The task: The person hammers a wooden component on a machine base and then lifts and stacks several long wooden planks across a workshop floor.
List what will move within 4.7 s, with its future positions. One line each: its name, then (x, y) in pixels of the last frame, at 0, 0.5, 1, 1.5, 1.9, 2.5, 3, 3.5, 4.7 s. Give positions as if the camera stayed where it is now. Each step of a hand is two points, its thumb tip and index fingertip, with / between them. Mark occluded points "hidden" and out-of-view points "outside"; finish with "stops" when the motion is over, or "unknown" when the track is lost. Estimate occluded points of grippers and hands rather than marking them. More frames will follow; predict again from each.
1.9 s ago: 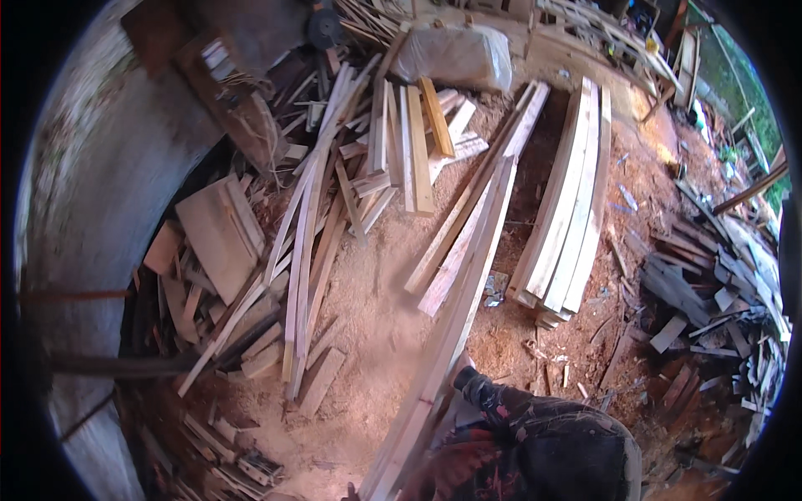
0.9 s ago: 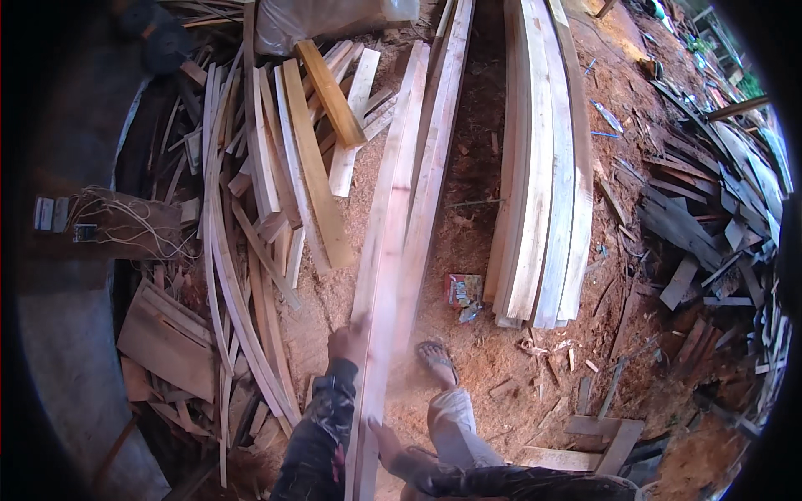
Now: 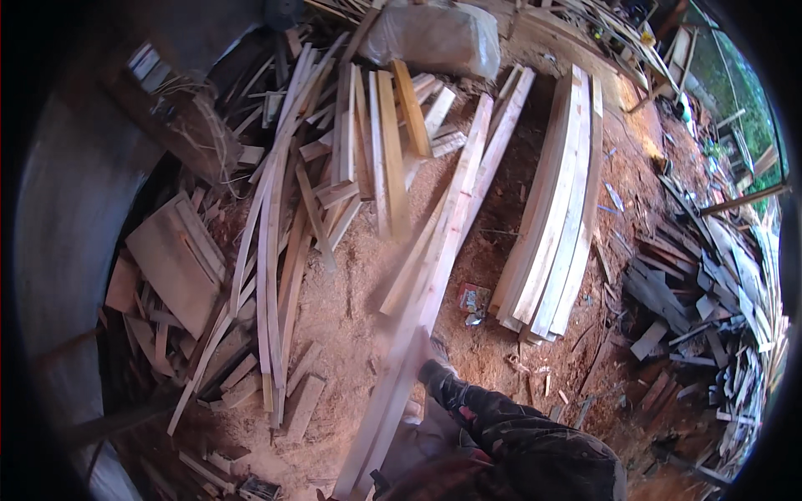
long pinkish wooden plank: (435, 269) (428, 239) (466, 192) (448, 223) (451, 220) (445, 169) stops
wide pale wooden plank: (560, 200) (560, 200) (560, 200) (560, 200) (560, 200) (560, 200) (560, 200) (556, 225) (601, 214)
left hand: (334, 468)/(328, 467) (339, 481)/(328, 481) (330, 416)/(333, 420) (365, 343)/(374, 342) (370, 315)/(377, 318) (412, 349)/(411, 354) (421, 370)/(409, 356) (530, 305)/(518, 283) (561, 338)/(549, 305)
right hand: (425, 327)/(404, 332) (429, 290)/(416, 299) (442, 260)/(423, 269) (481, 225)/(476, 240) (532, 301)/(529, 312) (507, 383)/(503, 389) (519, 394)/(513, 399) (541, 449)/(536, 453) (573, 349)/(567, 354)

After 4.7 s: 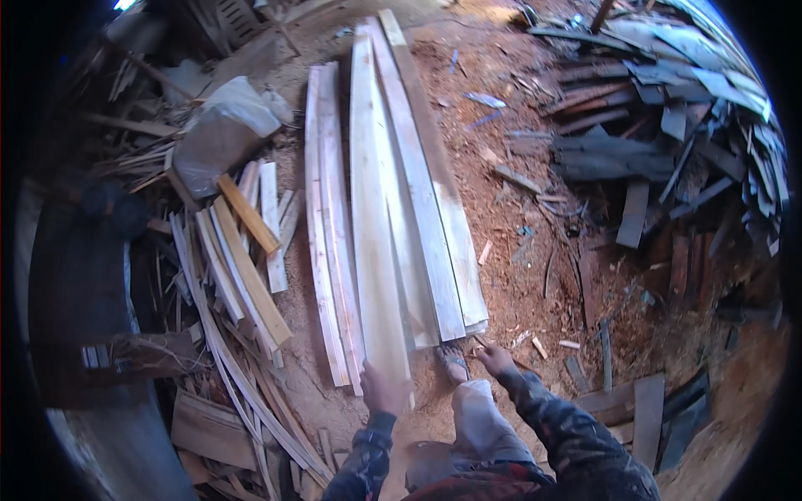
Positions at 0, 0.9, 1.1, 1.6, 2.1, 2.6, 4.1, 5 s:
wide pale wooden plank: (372, 213) outside outside (478, 454) outside outside outside outside
left hand: (409, 382)/(366, 362) outside outside outside outside outside outside outside
right hand: (478, 355)/(483, 357) outside outside (390, 398)/(394, 382) (395, 415)/(398, 396) (328, 468)/(328, 447) outside/(316, 496) outside

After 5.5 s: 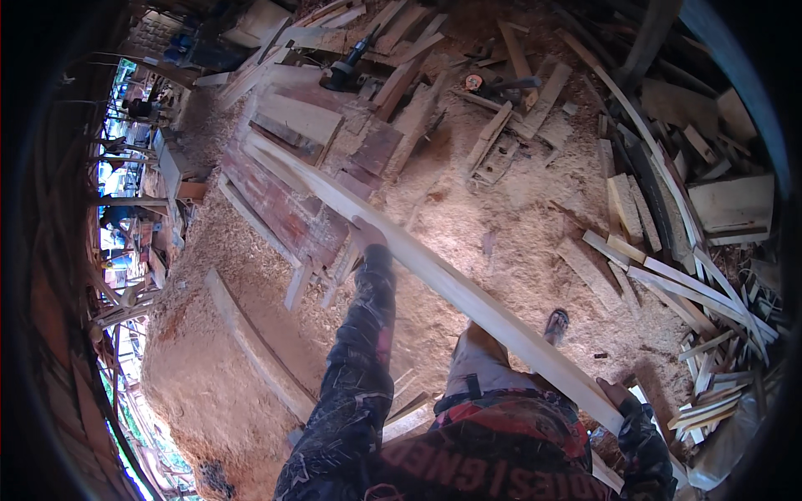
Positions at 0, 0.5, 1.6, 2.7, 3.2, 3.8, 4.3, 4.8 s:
wide pale wooden plank: (420, 261) (378, 234) (343, 200) (310, 179) (302, 176) stops
left hand: (352, 216)/(350, 219) (327, 197)/(325, 201) (318, 184)/(304, 185) (288, 160)/(277, 162) (273, 151)/(263, 153) (261, 147)/(253, 148) (287, 155)/(276, 153) (276, 148)/(267, 145)
right hand: (600, 378)/(603, 395) (574, 357)/(580, 376) (517, 309)/(528, 334) (451, 256)/(462, 284) (432, 245)/(444, 273) (384, 211)/(402, 240) (383, 208)/(397, 233) (366, 196)/(378, 219)

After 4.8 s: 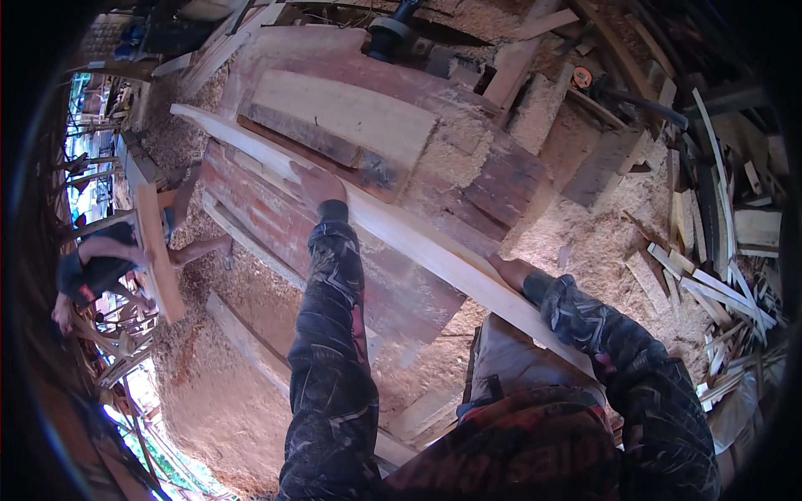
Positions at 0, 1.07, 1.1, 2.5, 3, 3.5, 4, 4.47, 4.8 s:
wide pale wooden plank: (363, 213) (414, 201) (399, 203) (383, 222) (373, 219) (350, 207) (338, 207) (341, 202) (330, 182)
left hand: (309, 167)/(288, 162) (403, 216)/(373, 207) (422, 230)/(389, 219) (351, 192)/(324, 188) (323, 179)/(301, 174) (303, 168)/(284, 164) (286, 165)/(267, 166) (408, 227)/(373, 222) (387, 212)/(354, 207)
right hand: (487, 252)/(493, 275) (644, 347)/(643, 362) (640, 342)/(639, 358) (602, 341)/(602, 356) (614, 340)/(590, 347) (601, 333)/(576, 337) (588, 321)/(563, 321) (579, 322)/(556, 320) (559, 310)/(539, 306)

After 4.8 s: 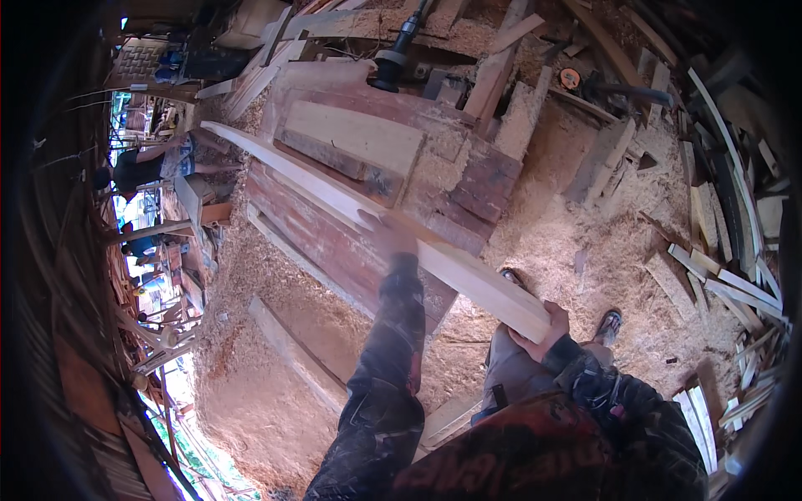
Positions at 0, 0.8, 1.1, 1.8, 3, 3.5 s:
wide pale wooden plank: (332, 192) (318, 197) (306, 181) (267, 185) (284, 190) (266, 184)
left hand: (381, 215)/(356, 212) (331, 188)/(313, 188) (320, 181)/(303, 179) (338, 287)/(330, 288) (366, 294)/(357, 300) (369, 294)/(359, 301)
right hand: (545, 302)/(525, 298) (440, 278)/(451, 235) (421, 251)/(405, 223) (368, 226)/(351, 193) (330, 191)/(313, 166) (327, 185)/(307, 162)

